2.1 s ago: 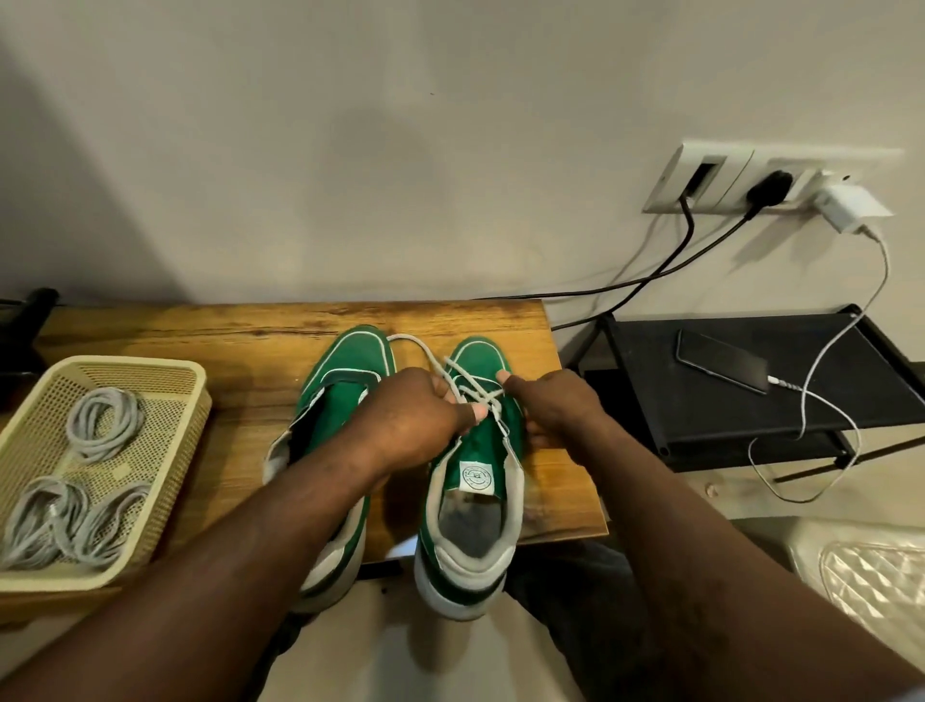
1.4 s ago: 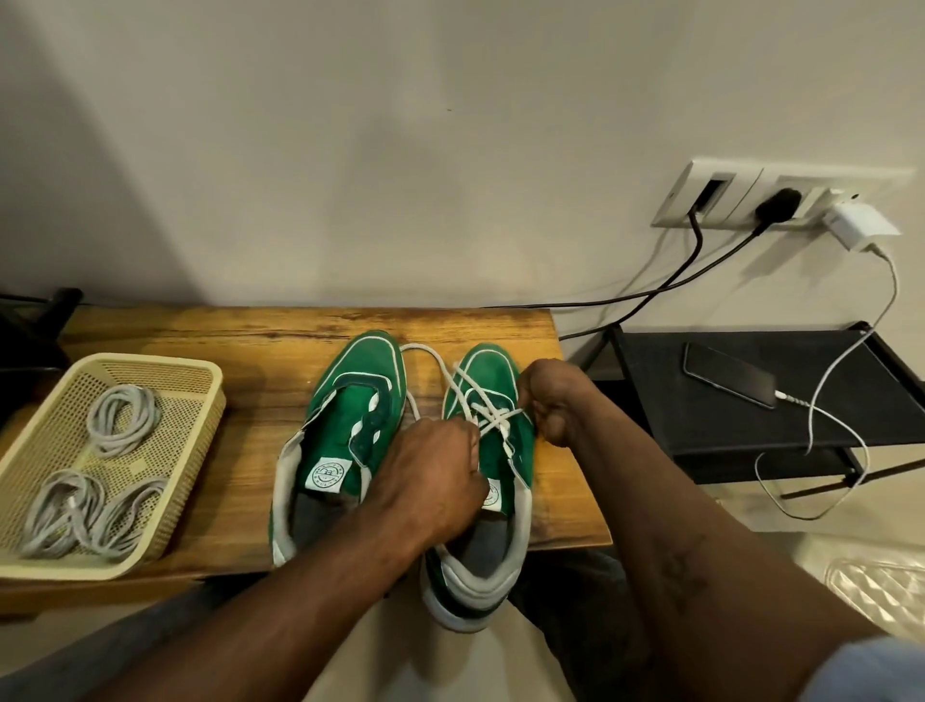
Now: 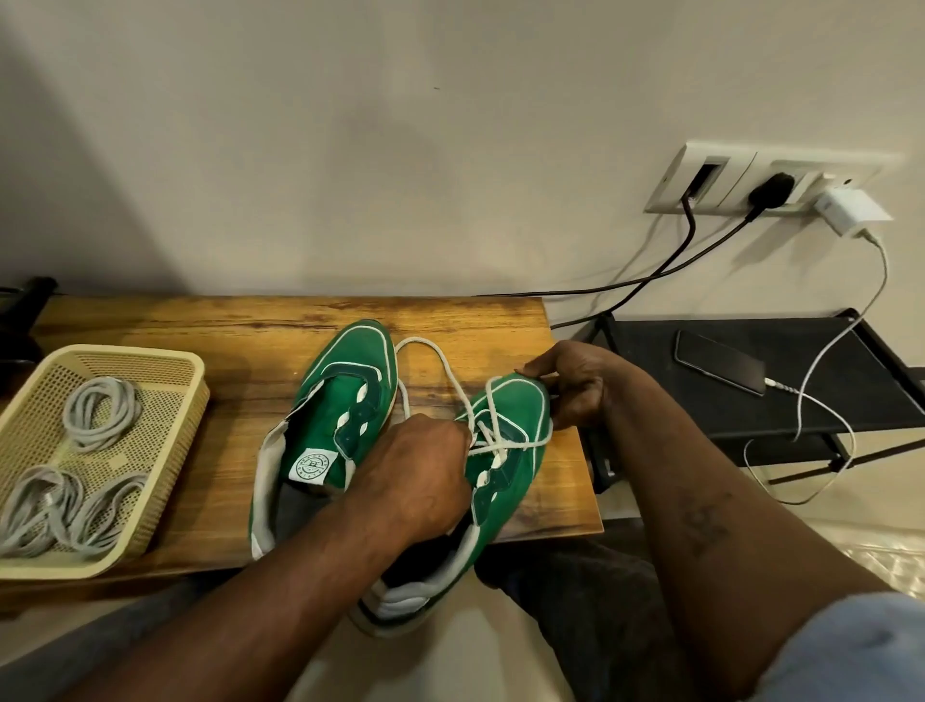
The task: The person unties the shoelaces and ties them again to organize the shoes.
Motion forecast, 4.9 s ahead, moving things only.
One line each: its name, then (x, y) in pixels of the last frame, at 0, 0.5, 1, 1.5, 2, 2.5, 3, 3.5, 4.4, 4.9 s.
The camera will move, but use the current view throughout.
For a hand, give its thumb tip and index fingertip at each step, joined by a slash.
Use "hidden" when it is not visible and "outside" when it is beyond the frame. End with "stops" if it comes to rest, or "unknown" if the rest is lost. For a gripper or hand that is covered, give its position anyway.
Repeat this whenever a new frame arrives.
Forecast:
green sneaker with white trim: (480, 495) (481, 495) (463, 455) (458, 448) (451, 448) (452, 449) (451, 448) (443, 444) (432, 438) (447, 445)
white shoelace: (494, 434) (498, 434) (473, 386) (460, 380) (447, 383) (460, 379) (465, 377) (447, 374) (434, 369) (452, 375)
left hand: (457, 470)/(457, 471) (454, 471)/(458, 473) (466, 397)/(441, 408) (437, 351)/(420, 377) (421, 331)/(411, 345) (458, 402)/(429, 403) (448, 354)/(423, 387) (420, 331)/(412, 337) (393, 349)/(376, 362) (447, 377)/(426, 373)
right hand: (523, 385)/(520, 388) (523, 356)/(530, 347) (519, 327)/(541, 333) (484, 413)/(507, 363) (480, 409)/(499, 349) (473, 412)/(496, 352) (474, 405)/(496, 347) (475, 396)/(496, 338) (465, 402)/(486, 333) (473, 400)/(489, 342)

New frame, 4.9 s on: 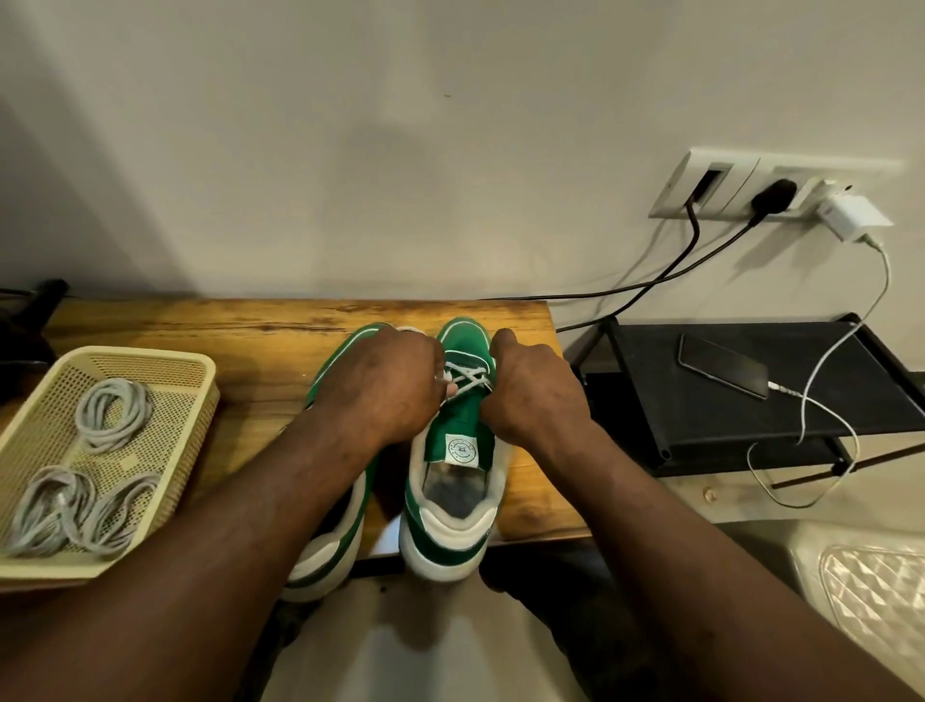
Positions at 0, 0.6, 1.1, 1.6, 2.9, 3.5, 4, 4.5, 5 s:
green sneaker with white trim: (457, 446) (466, 447) (472, 448) (478, 442) (478, 442) (478, 442) (478, 442) (500, 453) (489, 452)
white shoelace: (461, 376) (463, 377) (474, 382) (480, 368) (474, 368) (487, 368) (487, 370) (421, 361) (421, 361)
left hand: (456, 379)/(436, 374) (443, 373)/(438, 378) (459, 373)/(470, 358) (481, 272)/(484, 214) (419, 302)/(425, 232) (477, 315)/(486, 303) (483, 330)/(487, 335) (496, 395)/(498, 395) (489, 392)/(489, 392)
right hand: (481, 402)/(497, 344) (484, 404)/(498, 362) (496, 403)/(502, 360) (480, 332)/(481, 339) (523, 292)/(515, 291) (503, 316)/(507, 314) (491, 343)/(527, 347) (533, 411)/(524, 404) (536, 412)/(511, 401)

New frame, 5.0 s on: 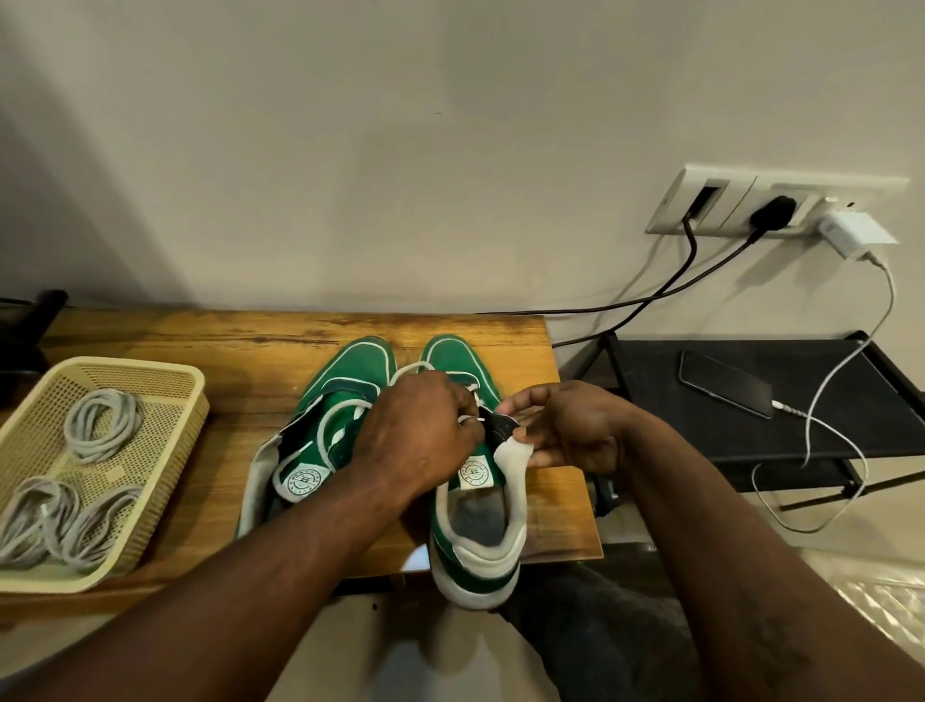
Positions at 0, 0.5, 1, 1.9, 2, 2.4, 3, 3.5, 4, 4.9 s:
green sneaker with white trim: (474, 470) (474, 472) (473, 472) (470, 476) (472, 477) (472, 479) (454, 480) (446, 479) (444, 488) (455, 484)
left hand: (477, 408)/(478, 408) (483, 411)/(478, 417) (477, 408)/(480, 407) (475, 427)/(474, 437) (472, 430)/(469, 435) (478, 426)/(469, 422) (473, 439)/(465, 444) (462, 426)/(458, 430) (475, 452)/(462, 448) (457, 431)/(460, 420)
right hand: (527, 429)/(501, 418) (529, 423)/(502, 421) (526, 416)/(502, 417) (503, 426)/(497, 434) (502, 428)/(497, 432) (505, 429)/(493, 428) (496, 440)/(484, 437) (496, 434)/(483, 436) (490, 445)/(480, 444) (493, 434)/(484, 425)

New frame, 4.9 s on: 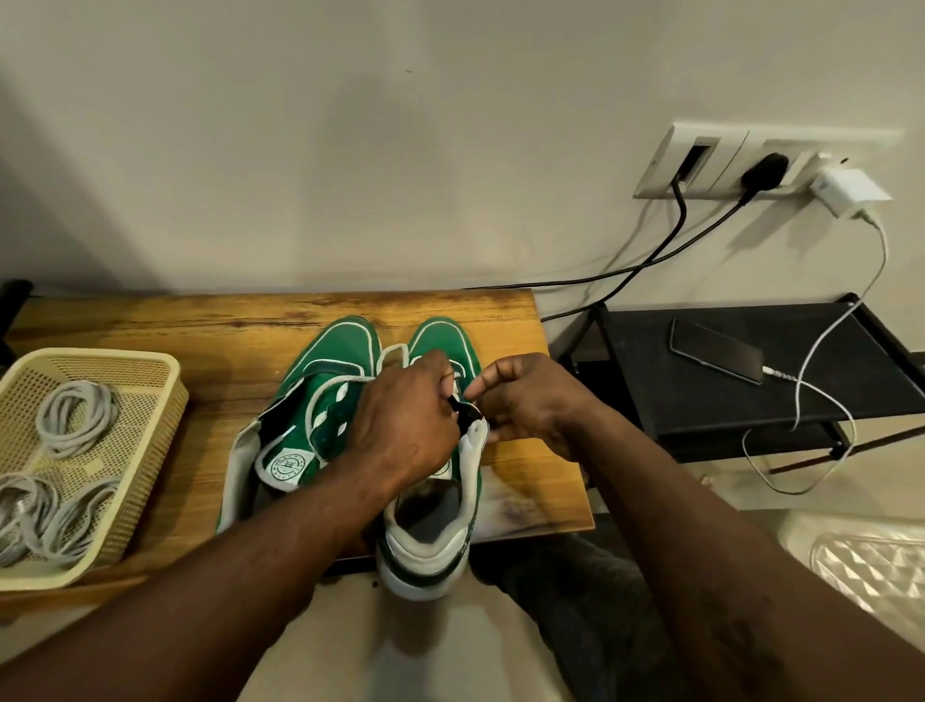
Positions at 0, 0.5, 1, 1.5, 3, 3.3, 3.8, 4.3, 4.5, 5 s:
green sneaker with white trim: (441, 463) (440, 459) (441, 457) (444, 457) (467, 449) (464, 450) (463, 460) stops
white shoelace: (393, 362) (444, 383) (445, 372) (455, 372) (472, 372) (468, 372) (479, 385) (468, 383) (471, 385) (497, 377)
left hand: (443, 410)/(444, 398) (434, 397)/(434, 390) (476, 395)/(459, 383) (475, 395)/(468, 394) (473, 388)/(462, 416) (478, 380)/(444, 389) (481, 404)/(470, 423) (474, 402)/(472, 426) (468, 402)/(465, 418) (453, 405)/(456, 428)
right hand: (481, 411)/(471, 402) (480, 405)/(475, 399) (475, 403)/(464, 402) (483, 396)/(470, 387) (498, 381)/(497, 386) (486, 384)/(486, 383) (525, 388)/(526, 351) (488, 405)/(493, 405) (487, 393)/(500, 412) (571, 258)/(594, 295)

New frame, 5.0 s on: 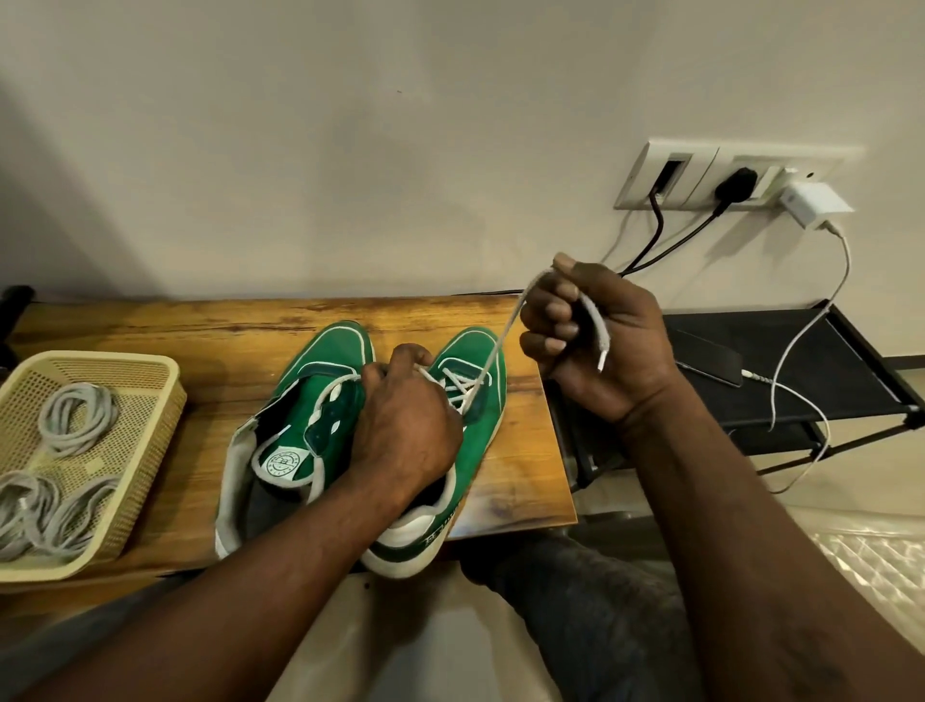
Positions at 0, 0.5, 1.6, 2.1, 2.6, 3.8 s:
green sneaker with white trim: (451, 457) (447, 460) (446, 453) (444, 453) (429, 447) (439, 438)
white shoelace: (480, 376) (454, 391) (489, 357) (473, 381) (451, 390) (441, 375)
left hand: (441, 404)/(443, 426) (458, 405)/(456, 430) (437, 401)/(440, 410) (443, 397)/(444, 422) (431, 410)/(429, 380) (440, 377)/(426, 388)
right hand: (547, 265)/(567, 300) (465, 400)/(453, 391) (538, 299)/(530, 303) (529, 408)/(524, 380) (470, 394)/(484, 403) (450, 381)/(471, 396)

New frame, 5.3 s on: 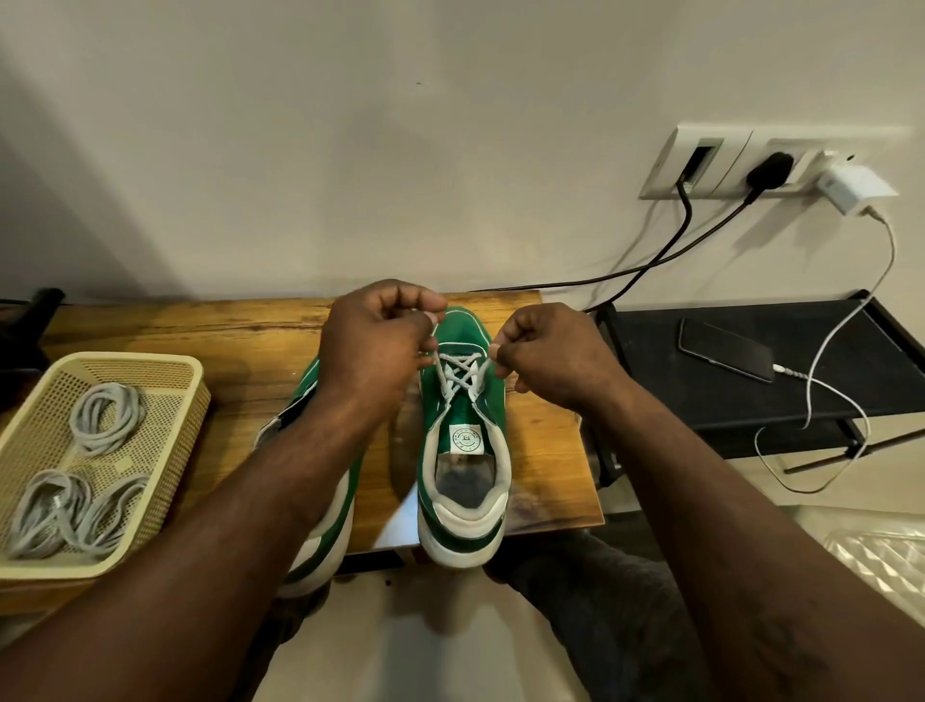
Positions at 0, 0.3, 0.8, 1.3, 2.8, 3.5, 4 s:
white shoelace: (461, 372) (460, 366) (457, 365) (459, 364) (455, 371) (448, 374) (433, 373)
left hand: (423, 316)/(441, 305) (402, 321)/(410, 310) (422, 358)/(419, 350) (444, 316)/(453, 333) (454, 337)/(436, 344) (425, 408)/(439, 392) (409, 412)/(416, 403)
right hand: (497, 345)/(498, 355) (499, 348)/(502, 359) (500, 288)/(484, 292) (531, 255)/(509, 244) (452, 352)/(448, 338) (460, 391)/(457, 389) (444, 385)/(449, 398)

